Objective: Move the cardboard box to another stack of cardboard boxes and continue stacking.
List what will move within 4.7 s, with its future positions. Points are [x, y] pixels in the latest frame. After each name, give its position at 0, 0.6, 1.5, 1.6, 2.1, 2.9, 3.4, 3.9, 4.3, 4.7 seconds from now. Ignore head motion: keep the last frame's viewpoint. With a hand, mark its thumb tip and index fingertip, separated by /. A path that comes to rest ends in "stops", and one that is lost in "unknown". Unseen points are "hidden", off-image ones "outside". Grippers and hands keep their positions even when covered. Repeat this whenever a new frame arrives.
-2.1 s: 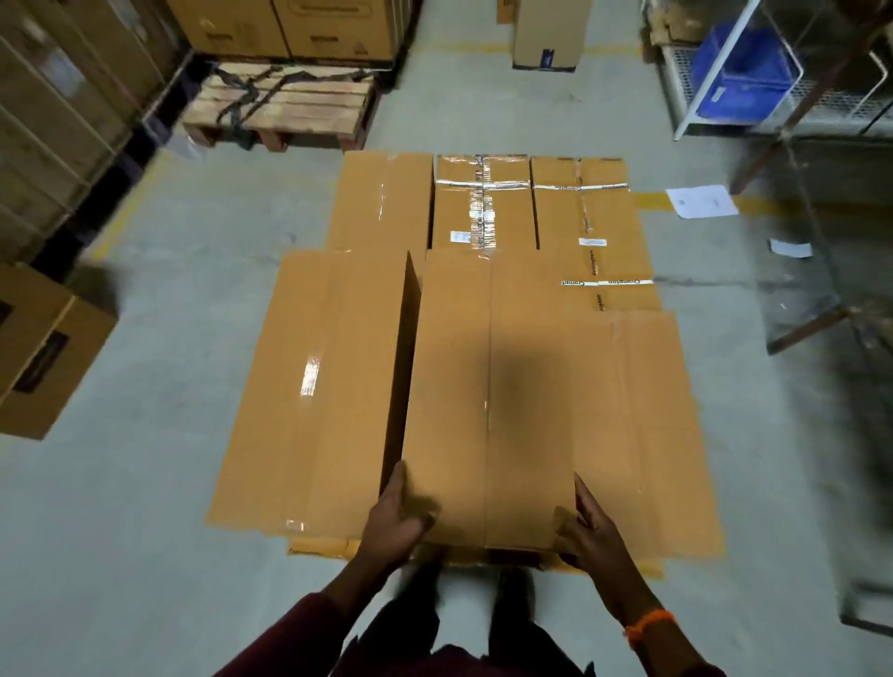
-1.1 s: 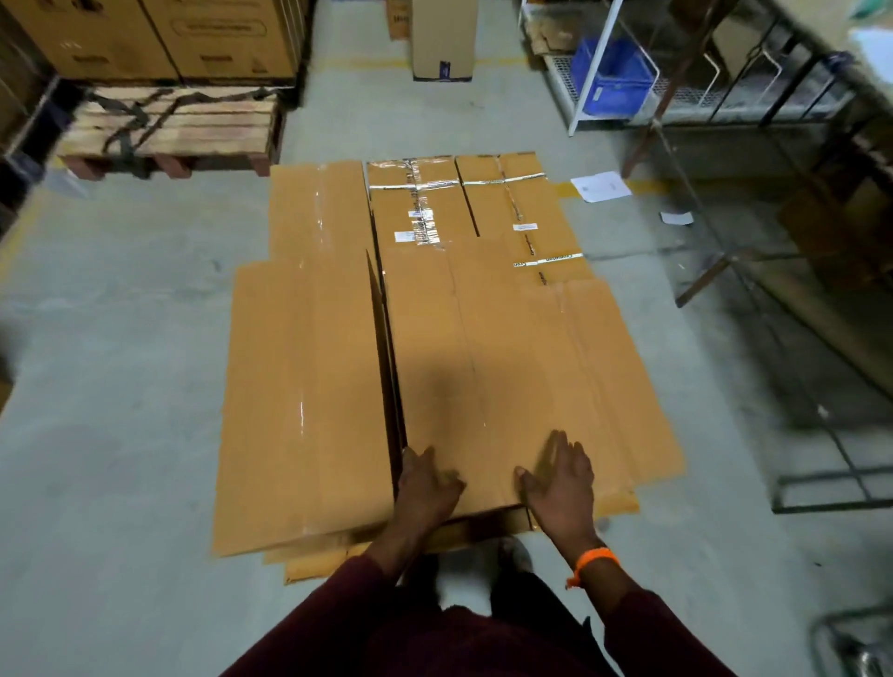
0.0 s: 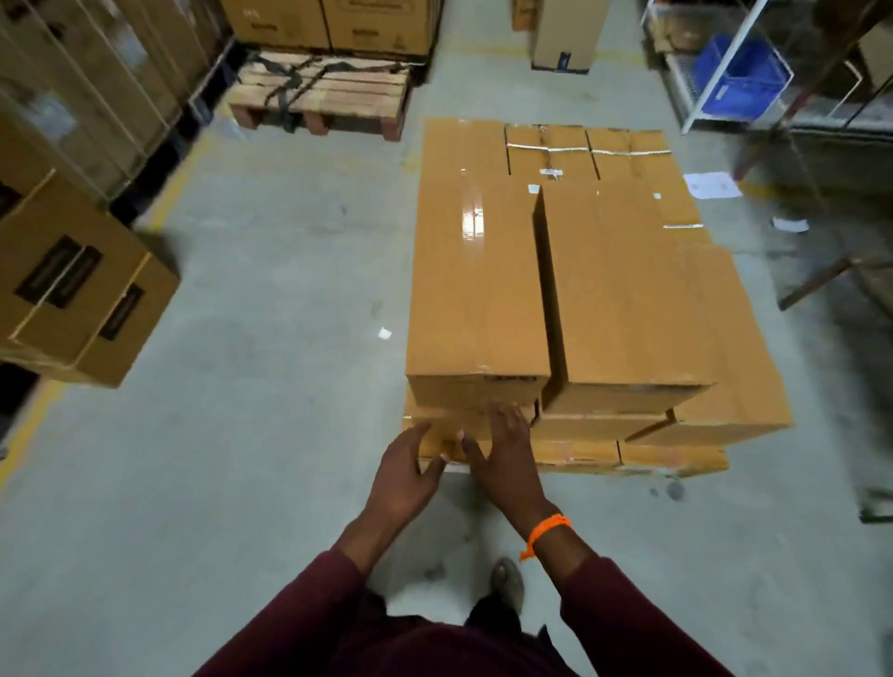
brown Crompton ceiling fan box: [20, 174] [20, 174] [20, 174] outside [18, 233] [158, 295] [322, 320] [527, 255] [769, 254] [861, 317]
left hand: [444, 455]/[429, 422] [78, 405]/[72, 384] outside outside outside outside outside outside [799, 50]/outside outside
right hand: [462, 434]/[481, 416] [106, 387]/[136, 353] outside outside outside outside [90, 190]/[122, 211] [496, 168]/[472, 143] outside outside

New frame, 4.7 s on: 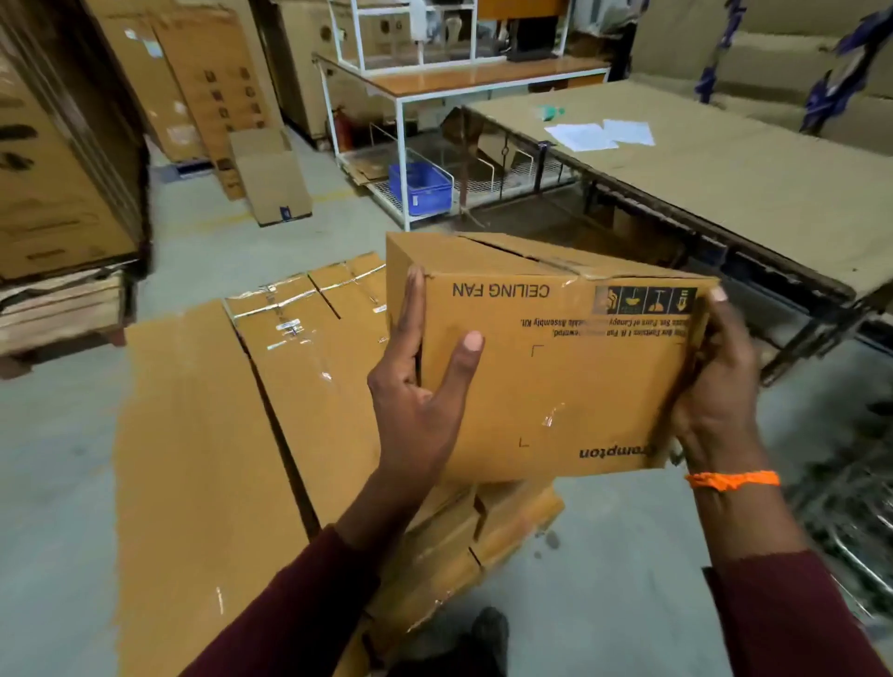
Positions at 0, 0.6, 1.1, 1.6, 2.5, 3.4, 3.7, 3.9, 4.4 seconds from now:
brown Crompton ceiling fan box: [544, 356] [522, 353] [482, 375] [455, 388] [441, 389] [470, 361] [470, 361] hidden hidden
left hand: [469, 328]/[402, 267] [511, 332]/[470, 317] [549, 379]/[505, 402] [518, 407]/[467, 425] [548, 430]/[509, 432] outside outside outside outside
right hand: [708, 289]/[673, 292] [620, 268]/[605, 278] [599, 363]/[586, 354] [578, 392]/[565, 379] [583, 426]/[566, 407] outside/[310, 637] outside outside outside

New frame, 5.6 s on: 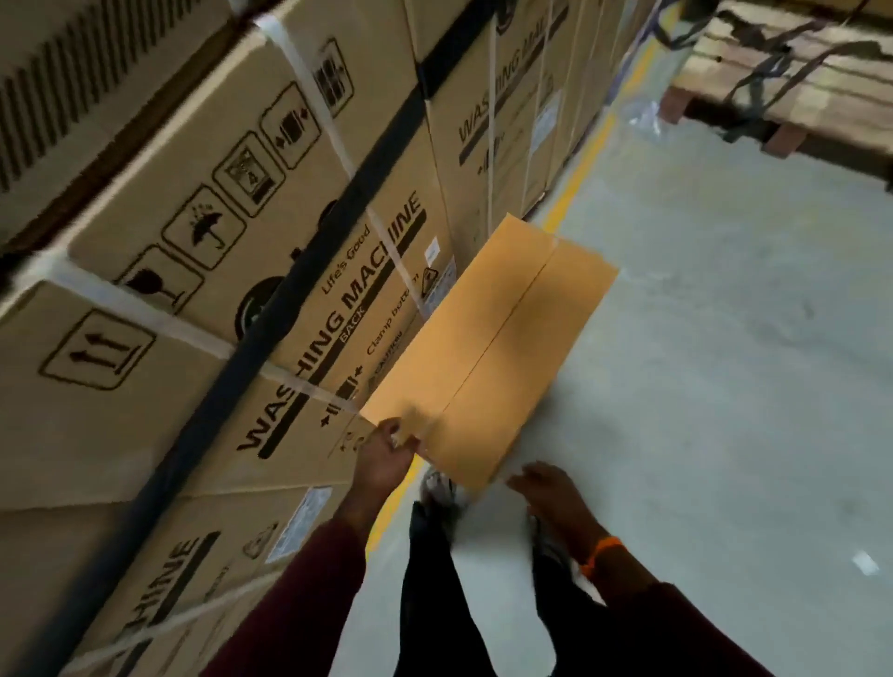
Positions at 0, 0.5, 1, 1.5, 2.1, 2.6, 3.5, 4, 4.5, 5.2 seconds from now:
brown Crompton ceiling fan box: [491, 349] [504, 338] [653, 381] outside outside outside outside hidden hidden hidden
left hand: [417, 438]/[399, 425] [418, 370]/[398, 371] [655, 283]/[616, 271] outside outside outside outside unknown
right hand: [502, 483]/[511, 487] [475, 438]/[480, 448] [808, 416]/[785, 412] outside outside outside outside unknown

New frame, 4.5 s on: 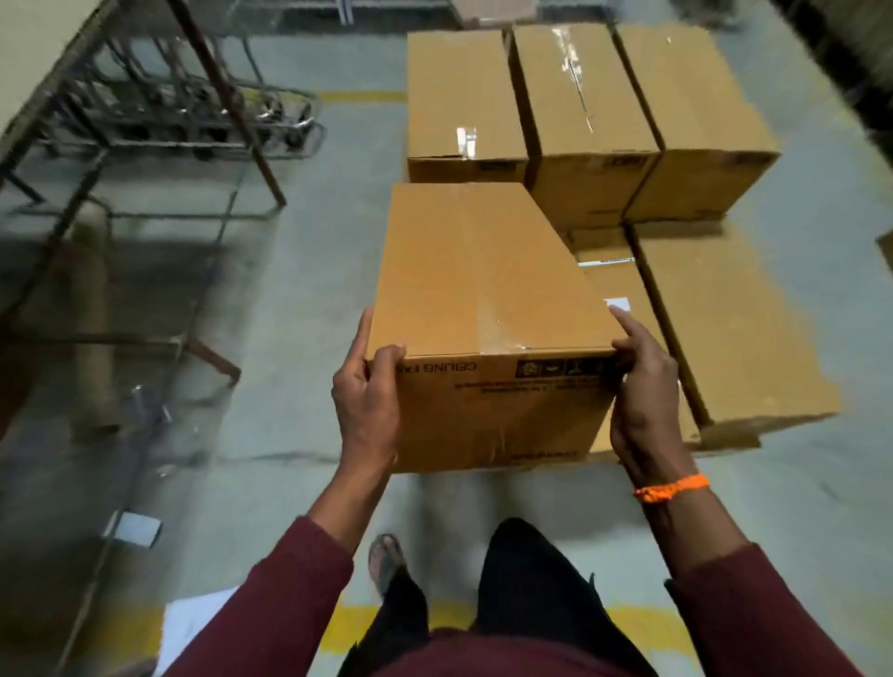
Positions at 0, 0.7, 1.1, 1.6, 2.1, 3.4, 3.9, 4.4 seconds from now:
brown Crompton ceiling fan box: [491, 321] [490, 305] [482, 311] [479, 310] [465, 306] stops
left hand: [393, 343]/[367, 305] [448, 385]/[423, 355] [446, 389]/[445, 366] [455, 384]/[444, 374] [556, 483]/[541, 466] outside outside outside
right hand: [635, 328]/[610, 304] [593, 365]/[586, 337] [562, 391]/[569, 372] [557, 393]/[569, 373] [594, 495]/[597, 478] outside outside outside

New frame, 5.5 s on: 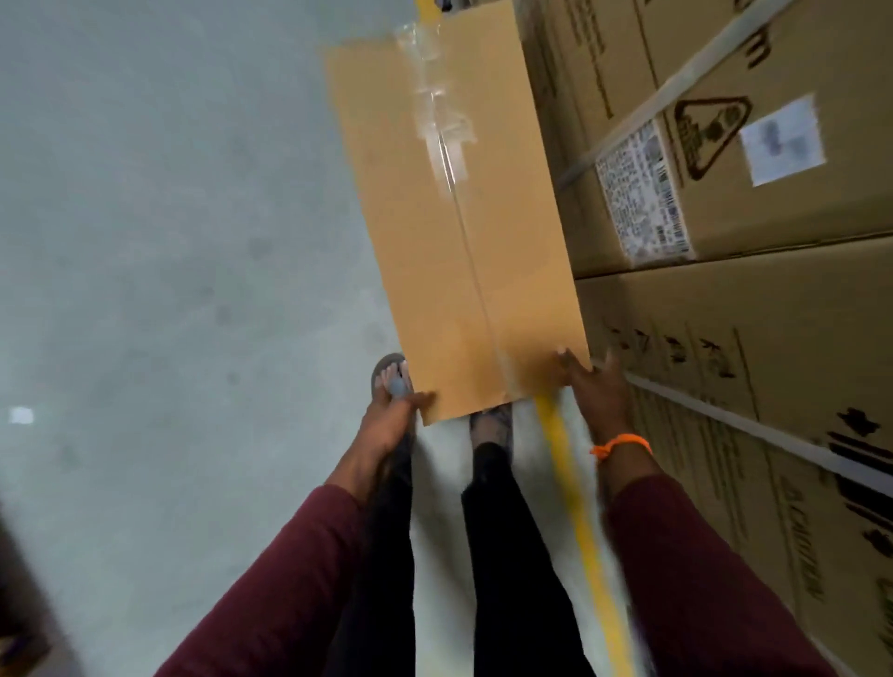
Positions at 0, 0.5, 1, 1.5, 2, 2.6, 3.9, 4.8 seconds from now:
brown Crompton box with torn end: [458, 216] [440, 278] outside outside hidden hidden outside outside
left hand: [426, 394]/[402, 388] [312, 420]/[294, 389] unknown
right hand: [553, 344]/[595, 352] [598, 340]/[600, 313] unknown

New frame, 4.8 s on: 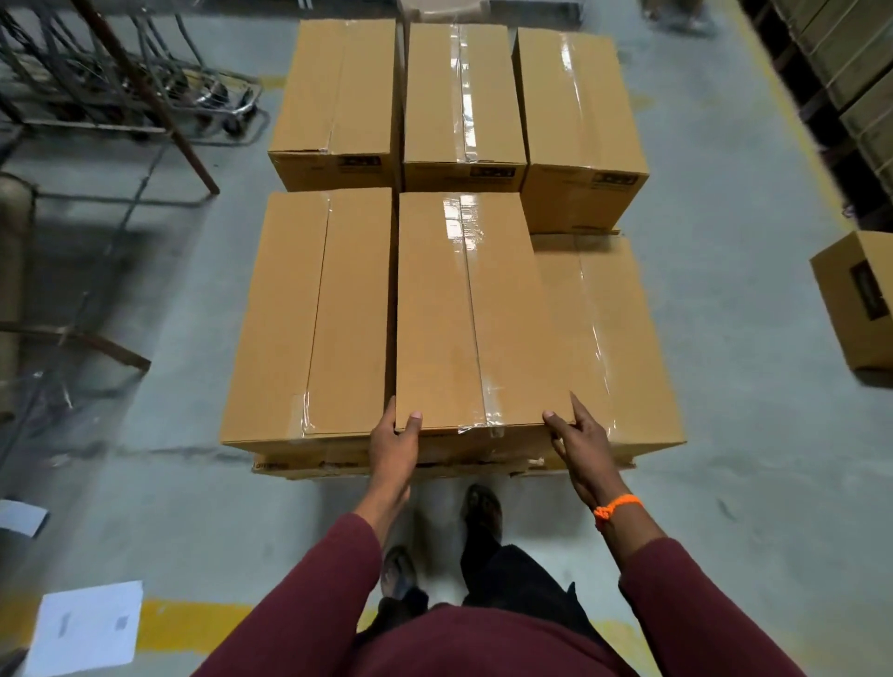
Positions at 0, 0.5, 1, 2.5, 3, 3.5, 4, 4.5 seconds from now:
brown Crompton box with torn end: [472, 318] [470, 300] [485, 320] hidden hidden hidden hidden hidden
left hand: [417, 413]/[392, 399] [423, 407]/[392, 401] [492, 446]/[495, 442] outside outside outside outside outside
right hand: [541, 414]/[565, 391] [530, 407]/[550, 390] [548, 436]/[549, 434] outside outside outside outside outside

